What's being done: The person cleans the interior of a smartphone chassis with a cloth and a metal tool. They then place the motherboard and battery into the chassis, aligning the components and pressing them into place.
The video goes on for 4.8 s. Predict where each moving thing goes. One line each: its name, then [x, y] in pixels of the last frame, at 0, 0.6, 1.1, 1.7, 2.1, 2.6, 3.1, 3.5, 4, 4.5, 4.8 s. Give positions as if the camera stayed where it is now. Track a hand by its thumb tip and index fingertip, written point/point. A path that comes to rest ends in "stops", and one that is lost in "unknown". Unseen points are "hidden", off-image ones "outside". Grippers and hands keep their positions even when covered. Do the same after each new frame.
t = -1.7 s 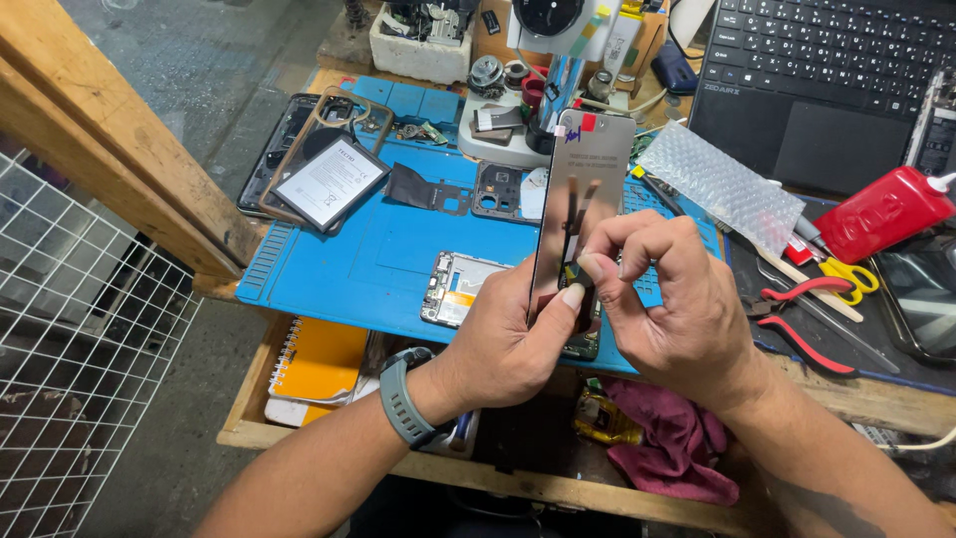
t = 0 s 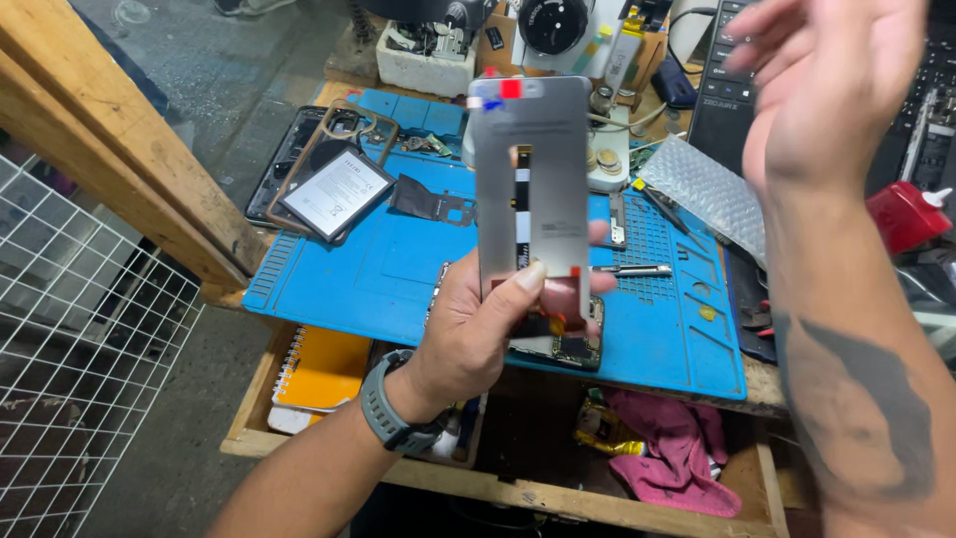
replacement phone screen: [532, 202] [656, 270] [633, 208] [629, 272] [582, 303] [706, 282] [783, 264] [805, 254] [725, 168] [644, 180] [686, 167]
smartphone chassis with motherboard: [530, 332] [530, 332] [530, 332] [530, 332] [530, 332] [530, 332] [520, 334] [530, 284] [482, 246] stops
left hand: [535, 271]/[585, 231] [564, 310]/[623, 330] [565, 264]/[566, 195] [538, 259]/[528, 190] [559, 264]/[565, 244] [521, 360]/[532, 225] [503, 384]/[548, 274] [528, 342]/[548, 197] [503, 309]/[496, 179] [502, 317]/[464, 157] [503, 312]/[464, 157]
right hand: [758, 66]/[738, 17] [692, 333]/[592, 216] [607, 300]/[612, 183] [595, 319]/[623, 197] [587, 337]/[584, 253] [670, 321]/[720, 220] [711, 329]/[765, 208] [775, 295]/[778, 215] [654, 261]/[730, 95] [577, 249]/[637, 129] [619, 244]/[680, 128]

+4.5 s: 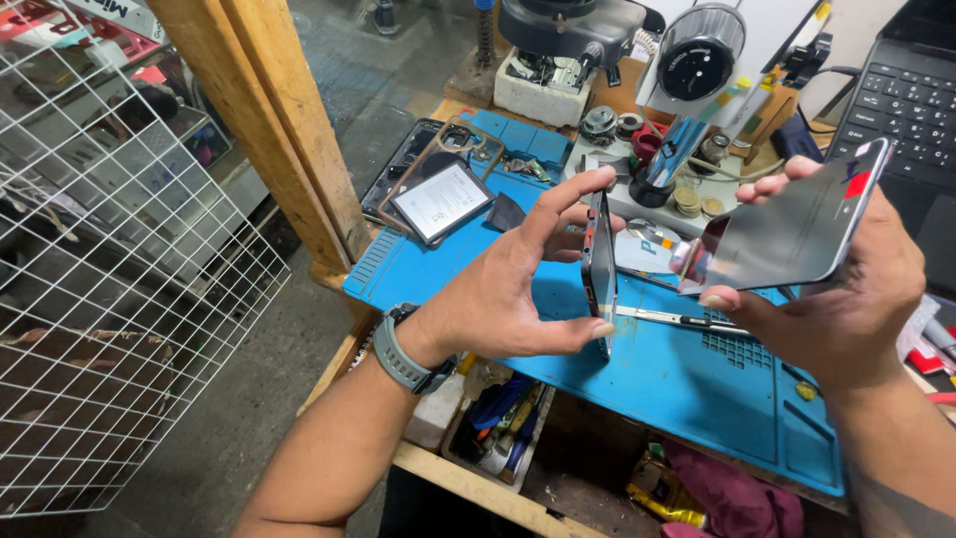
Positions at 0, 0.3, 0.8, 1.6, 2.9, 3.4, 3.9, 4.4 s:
replacement phone screen: [789, 227] [838, 222] [721, 264] [702, 270] [609, 248] [618, 258] [608, 253] [617, 248]
smartphone chassis with motherboard: [600, 269] [614, 265] [636, 265] [624, 246] [630, 245] [628, 253] [634, 268] [635, 256]
left hand: [607, 337]/[601, 177] [610, 333]/[602, 177] [597, 326]/[595, 178] [580, 308]/[571, 161] [613, 326]/[622, 182] [609, 292]/[606, 180] [571, 209]/[592, 185] [578, 167]/[605, 226]
right hand: [697, 285]/[788, 175] [745, 287]/[836, 181] [706, 332]/[740, 217] [710, 340]/[722, 229] [618, 337]/[643, 230] [625, 372]/[627, 235] [614, 349]/[636, 243] [591, 299]/[623, 215]

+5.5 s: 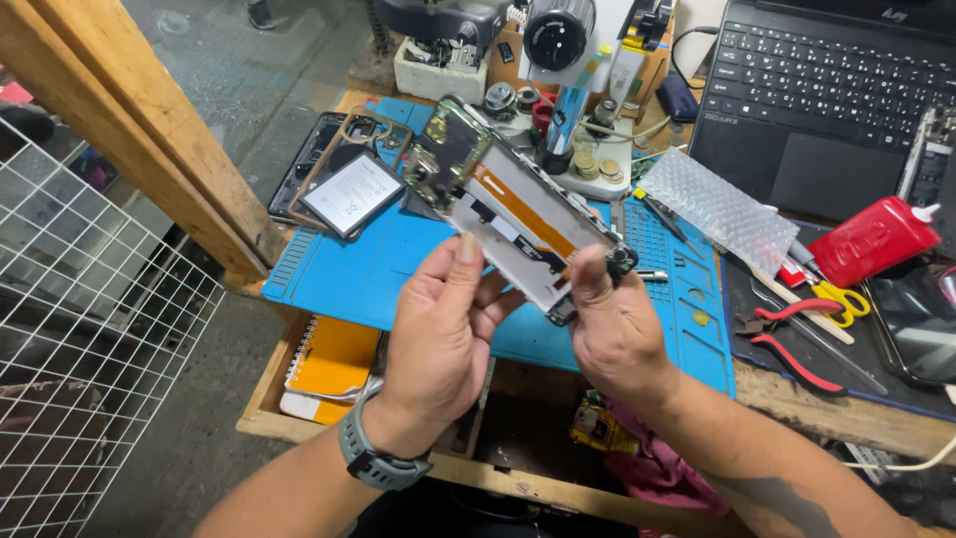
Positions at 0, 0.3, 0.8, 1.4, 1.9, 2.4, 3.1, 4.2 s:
smartphone chassis with motherboard: [515, 209] [411, 181] [249, 177] [371, 125] [436, 144] [559, 301] [577, 292] [579, 291]
metal utility knife: [645, 276] [645, 276] [607, 277] [692, 254] stops
left hand: [464, 242]/[506, 236] [359, 233]/[393, 229] [186, 228]/[208, 232] [287, 139]/[311, 142] [372, 156]/[393, 150] [577, 274]/[574, 274] [568, 330]/[587, 257] [572, 285]/[570, 266]
right hand: [582, 252]/[543, 249] [604, 301]/[596, 220] [630, 293]/[630, 263] [458, 378]/[472, 293] [454, 471]/[423, 353] [651, 453]/[650, 379] [629, 318]/[640, 278] [607, 313]/[606, 284]

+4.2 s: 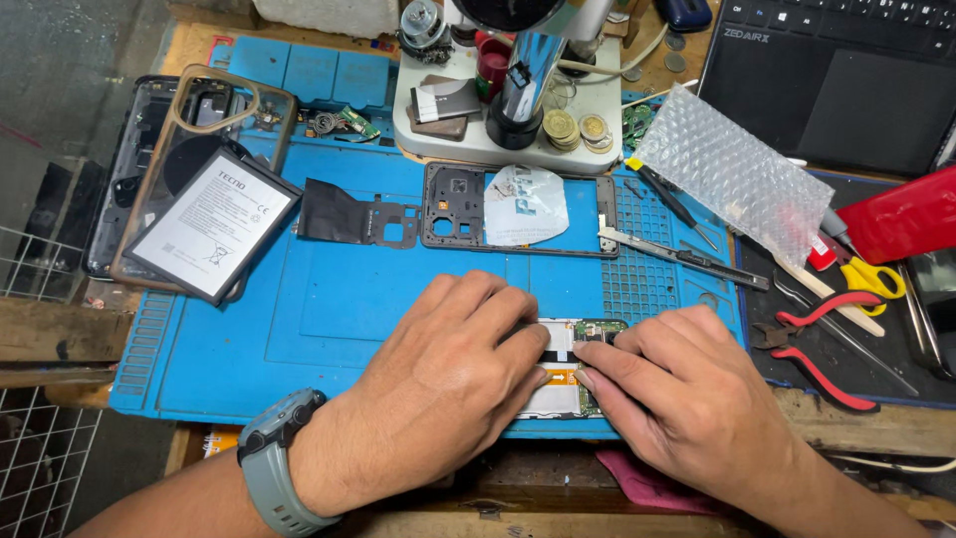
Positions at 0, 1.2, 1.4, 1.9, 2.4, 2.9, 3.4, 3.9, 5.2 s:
metal tweezers: [848, 342] [848, 342] [848, 342] [848, 342] [848, 342] [848, 342] [848, 342] [848, 342] outside
left hand: [539, 378]/[535, 348] [516, 377]/[541, 348] [515, 377]/[538, 354] [512, 370]/[526, 364] [510, 368]/[530, 354] [510, 371]/[530, 354] [541, 425]/[553, 308] [546, 421]/[560, 290] [541, 436]/[557, 282]
right hand: [588, 387]/[584, 353] [578, 452]/[593, 363] [573, 456]/[594, 360] [564, 458]/[588, 353] [569, 473]/[587, 351] [575, 483]/[584, 353] [780, 366]/[813, 328] [945, 315]/[953, 307] outside

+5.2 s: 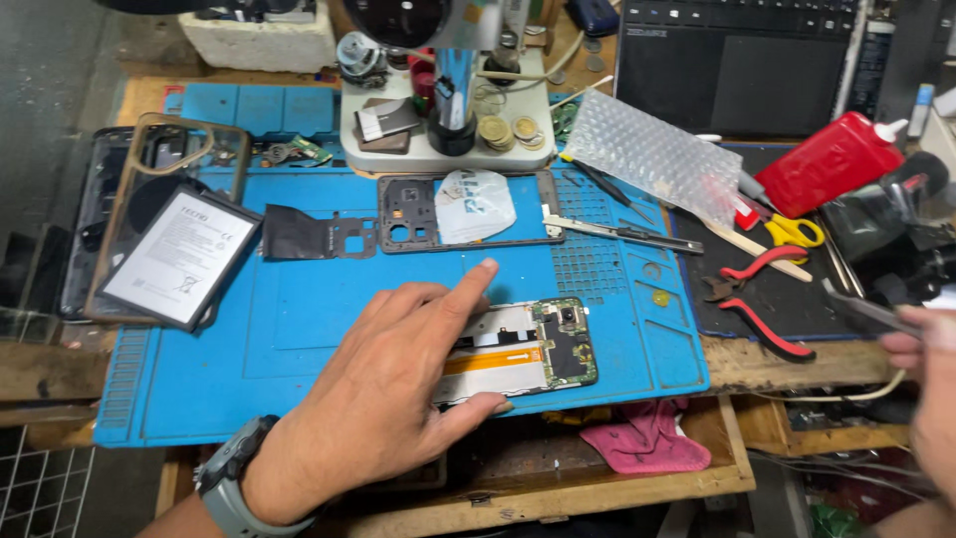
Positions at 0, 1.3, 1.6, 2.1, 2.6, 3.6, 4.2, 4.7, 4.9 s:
phone battery with white label: [182, 257] [182, 257] [182, 257] [182, 257] [182, 257] [178, 240] [366, 318] [474, 353] [479, 352]
metal tweezers: [878, 312] [575, 440] [571, 439] [685, 299] [659, 276] [701, 282] stops
left hand: [495, 403]/[485, 258] [488, 410]/[474, 335] [488, 411]/[483, 341] [483, 403]/[516, 326] [479, 409]/[507, 315] [214, 280]/[110, 206] [364, 374]/[332, 294] [463, 411]/[462, 341] [467, 411]/[468, 339]
right hand: [930, 335]/[893, 331] [545, 425]/[553, 394] [539, 424]/[546, 391] [667, 312]/[689, 294] [643, 305]/[661, 259] [610, 353]/[629, 299] [573, 383]/[578, 322] [565, 385]/[573, 325] [564, 386]/[572, 326]

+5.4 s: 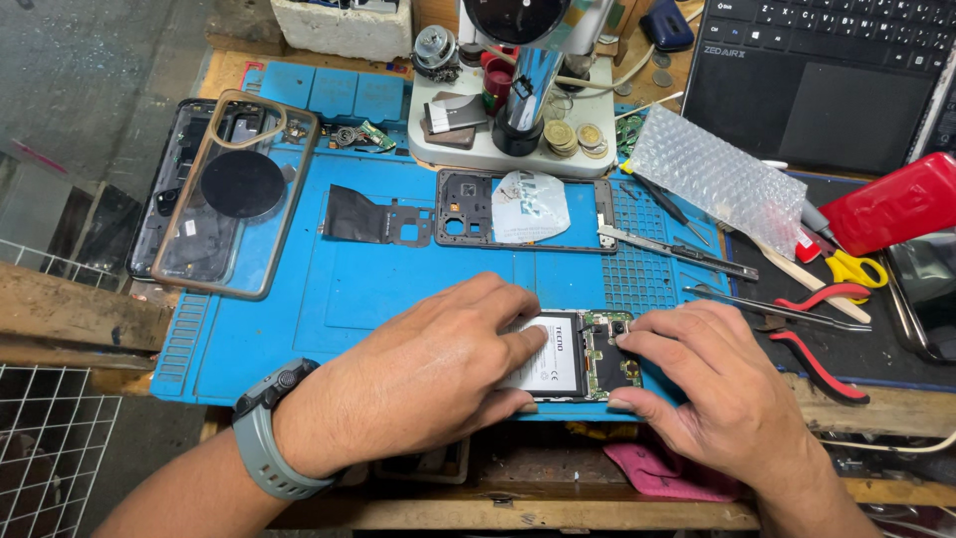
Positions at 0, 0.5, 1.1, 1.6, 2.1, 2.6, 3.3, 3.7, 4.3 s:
left hand: [521, 411]/[534, 343] [520, 405]/[540, 341] [514, 436]/[537, 347] [544, 462]/[553, 335] [554, 440]/[594, 347] [546, 435]/[587, 347] [550, 430]/[590, 346] unknown
right hand: [614, 400]/[630, 340] [612, 398]/[631, 342] [614, 398]/[631, 342] [612, 401]/[631, 341] [613, 413]/[632, 353] [604, 437]/[611, 371] stops

